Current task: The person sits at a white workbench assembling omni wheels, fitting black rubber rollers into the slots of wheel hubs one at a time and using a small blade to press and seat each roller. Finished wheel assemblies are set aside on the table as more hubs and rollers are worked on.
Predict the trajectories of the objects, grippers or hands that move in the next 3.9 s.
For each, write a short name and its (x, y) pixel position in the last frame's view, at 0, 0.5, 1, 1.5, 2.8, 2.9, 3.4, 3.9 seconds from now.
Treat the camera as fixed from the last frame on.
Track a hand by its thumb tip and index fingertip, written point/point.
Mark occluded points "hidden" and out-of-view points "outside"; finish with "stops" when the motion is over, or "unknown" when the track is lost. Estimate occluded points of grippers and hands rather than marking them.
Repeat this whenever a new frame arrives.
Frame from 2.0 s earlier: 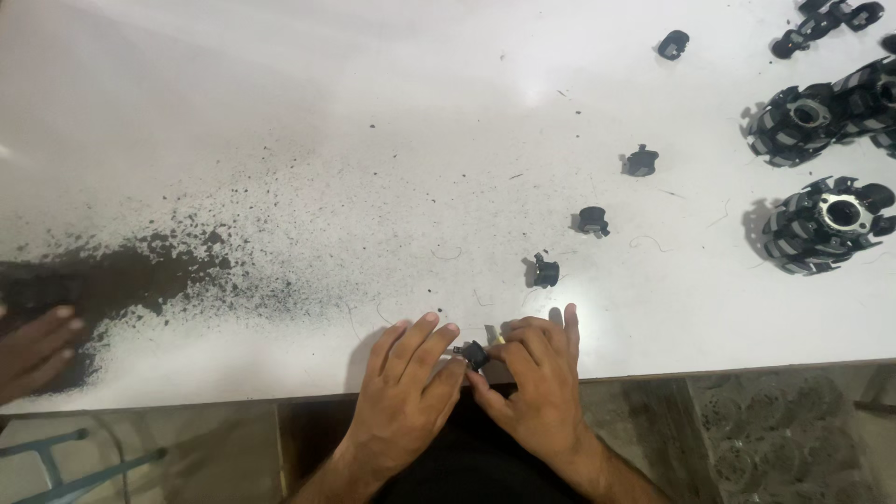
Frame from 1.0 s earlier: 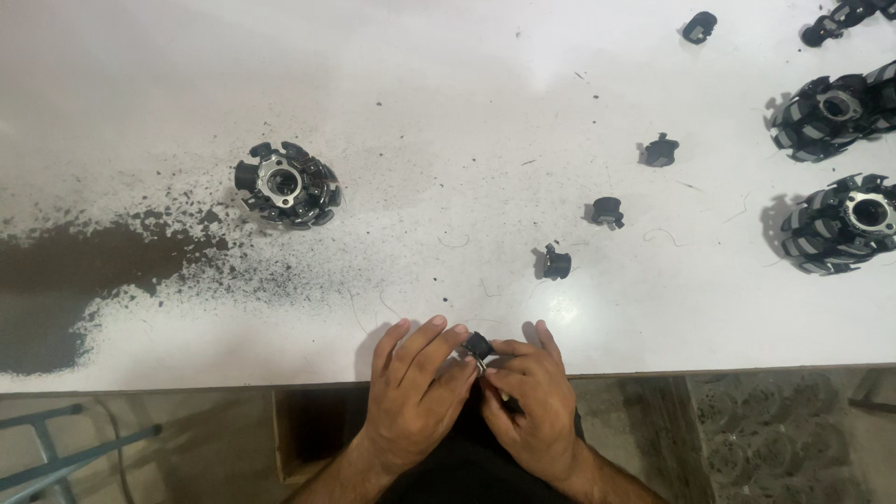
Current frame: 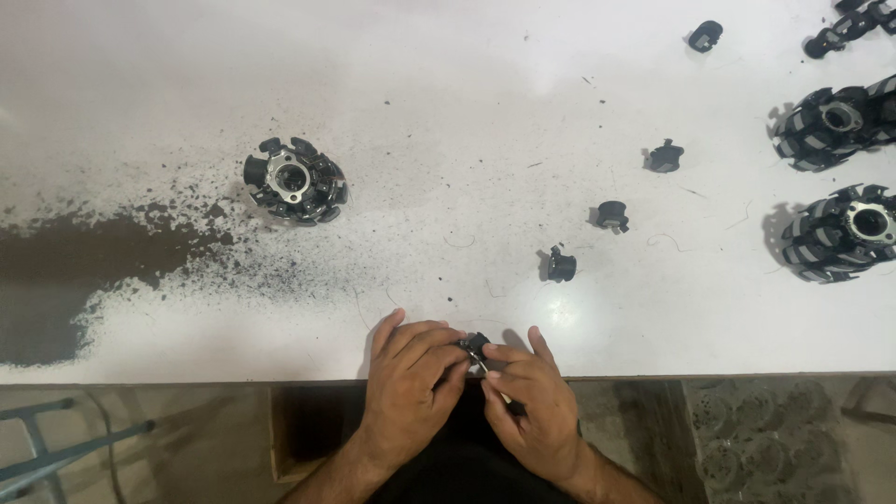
small blade with taped handle: (494, 381) (504, 365) (500, 347) (549, 316) (534, 338) (522, 330) (481, 388) (539, 358)
small black roller piece: (475, 346) (487, 329) (491, 327) (526, 347) (508, 370) (498, 363) (470, 352) (516, 328)
left hand: (465, 365)/(465, 355) (471, 353)/(471, 344) (473, 354)/(473, 342) (503, 358)/(503, 328) (483, 379)/(476, 372) (476, 377)/(464, 370) (450, 373)/(437, 368) (462, 376)/(458, 372)
right hand: (486, 384)/(494, 378) (500, 374)/(509, 369) (500, 370)/(504, 364) (520, 378)/(543, 329) (510, 392)/(525, 353) (503, 388)/(517, 351) (478, 393)/(482, 384) (529, 365)/(544, 350)

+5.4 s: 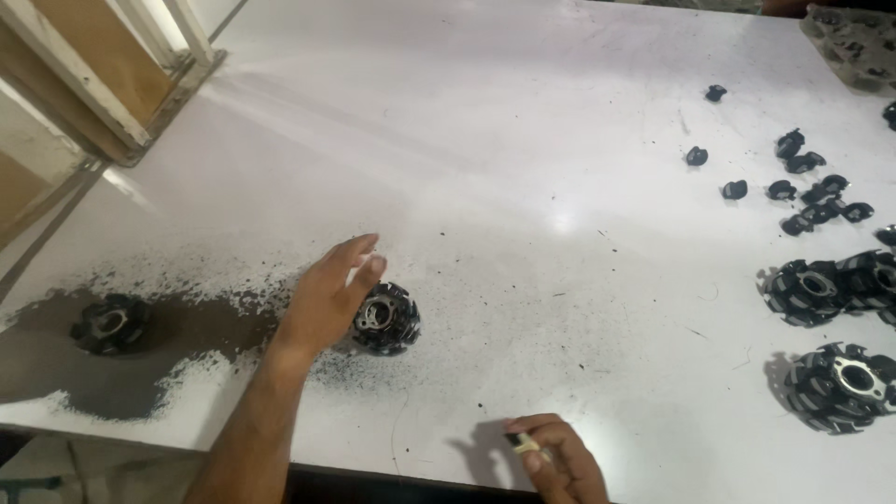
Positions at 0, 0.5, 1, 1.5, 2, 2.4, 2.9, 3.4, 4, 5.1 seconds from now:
small blade with taped handle: (521, 441) (547, 456) (565, 465) (524, 456) (517, 457) stops
black slotted wheel hub: (381, 314) (346, 363) (490, 453) (489, 450) stops
left hand: (379, 268)/(373, 241) (369, 396)/(375, 334) (508, 487)/(505, 413) (492, 449)/(487, 434) (494, 444)/(492, 432) (500, 445)/(497, 438) (493, 439)/(488, 438) (492, 437)/(488, 434) (494, 438)/(492, 434) (491, 447)/(492, 438)
right hand: (528, 460)/(527, 458) (549, 462)/(551, 458) (562, 474)/(569, 460) (517, 460)/(526, 443) (509, 460)/(517, 446) (510, 452)/(517, 440) (509, 454)/(516, 442) (512, 450)/(522, 438) (514, 450)/(524, 440) (508, 453)/(515, 439)

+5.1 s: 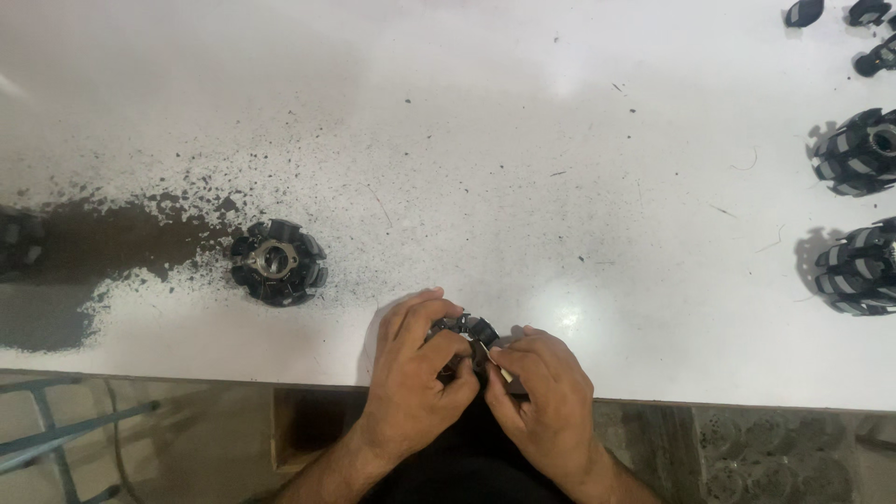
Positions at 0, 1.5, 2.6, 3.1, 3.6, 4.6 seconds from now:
small blade with taped handle: (498, 365) (509, 353) (518, 361) (514, 360) (513, 368) (488, 368)
black slotted wheel hub: (463, 351) (464, 352) (479, 362) (478, 364) (481, 367) (469, 358)
left hand: (464, 359)/(465, 350) (467, 355)/(453, 331) (461, 346)/(460, 333) (454, 358)/(453, 348) (464, 360)/(460, 344) (453, 352)/(445, 346)
right hand: (486, 366)/(496, 351) (499, 352)/(511, 337) (504, 359)/(517, 350) (498, 362)/(514, 349) (500, 370)/(514, 359) (480, 373)/(490, 364)

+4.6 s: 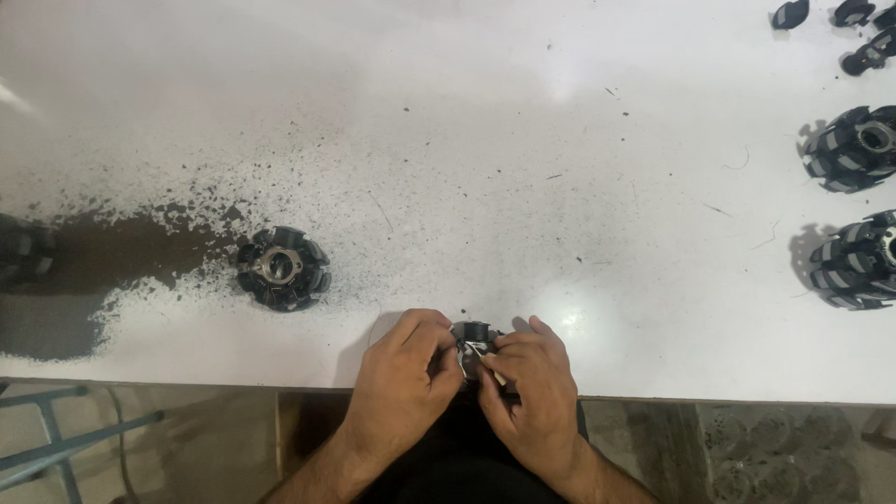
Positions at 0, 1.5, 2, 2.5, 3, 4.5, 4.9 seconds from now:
small blade with taped handle: (489, 365) (573, 358) (514, 388) (510, 399) (512, 390) (492, 380) (496, 385)
black slotted wheel hub: (470, 357) (669, 256) stops
black slotted wheel hub: (281, 267) (471, 374) (475, 371) (474, 380) (475, 374) (466, 373) (465, 374)
left hand: (455, 352)/(447, 345) (504, 418)/(502, 306) (478, 374)/(472, 356) (475, 388)/(473, 373) (478, 374)/(473, 369) (463, 377)/(457, 363) (471, 377)/(463, 369)
right hand: (481, 371)/(490, 362) (573, 366)/(589, 352) (507, 391)/(519, 377) (495, 396)/(505, 382) (498, 390)/(508, 376) (488, 386)/(495, 376) (490, 386)/(494, 374)

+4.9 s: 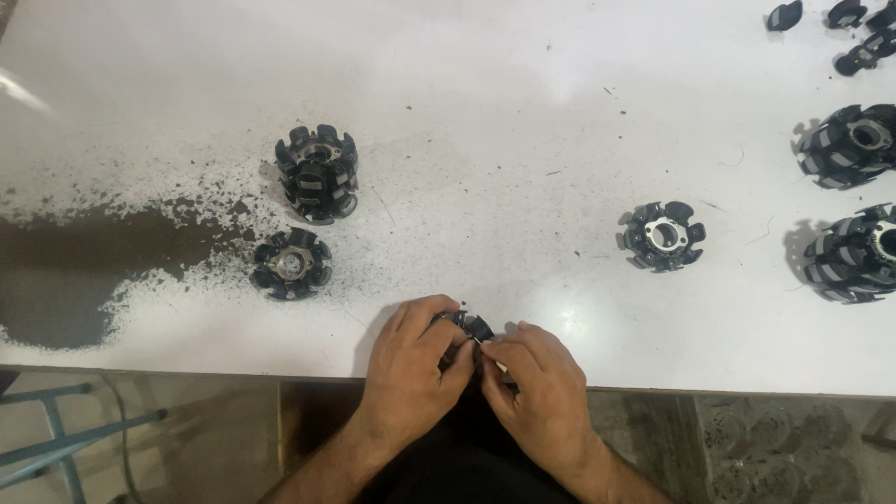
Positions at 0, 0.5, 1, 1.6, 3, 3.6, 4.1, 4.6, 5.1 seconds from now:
small blade with taped handle: (491, 357) (502, 364) (490, 361) (472, 346) hidden hidden (498, 368) stops
left hand: (467, 350)/(459, 342) (463, 346)/(456, 344) (457, 345)/(451, 344) (451, 343)/(445, 341) (432, 339)/(432, 328) (438, 349)/(442, 336) (449, 344)/(445, 335) (454, 349)/(452, 325) (458, 364)/(458, 345)
right hand: (485, 359)/(489, 345) (490, 365)/(501, 350) (481, 360)/(485, 346) (472, 354)/(475, 340) (486, 343)/(494, 331) (487, 343)/(495, 328) (482, 369)/(489, 353) stops

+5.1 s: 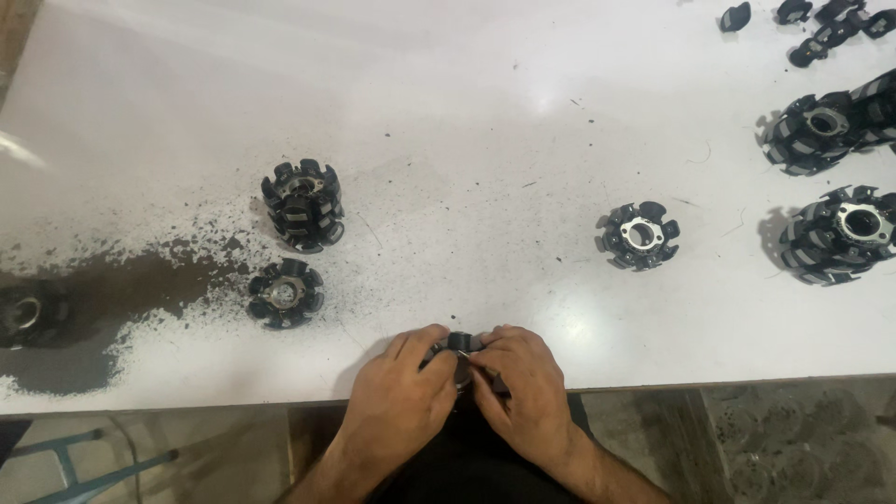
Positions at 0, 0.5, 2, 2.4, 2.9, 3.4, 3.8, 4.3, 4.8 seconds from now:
small blade with taped handle: (486, 370) (470, 368) (457, 361) (574, 294) (596, 306) (502, 369) (495, 364) (492, 364) (483, 362)
black slotted wheel hub: (459, 367) (455, 369) (453, 363) (553, 295) (603, 269) stops
black slotted wheel hub: (284, 293) (284, 293) (284, 293) (280, 288) (462, 355) (470, 356) (466, 353) (461, 353) (455, 352)
left hand: (451, 374)/(450, 356) (437, 364)/(433, 352) (441, 379)/(433, 367) (335, 305)/(247, 267) (498, 391)/(450, 312) (468, 358)/(461, 345) (473, 362)/(466, 348) (463, 354)/(457, 351) (456, 355)/(452, 354)
right hand: (471, 372)/(474, 357) (469, 378)/(471, 363) (461, 374)/(462, 363) (561, 293)/(571, 281) (592, 308)/(607, 295) (494, 372)/(498, 355) (488, 363)/(490, 351) (484, 366)/(488, 352) (476, 366)/(478, 352)

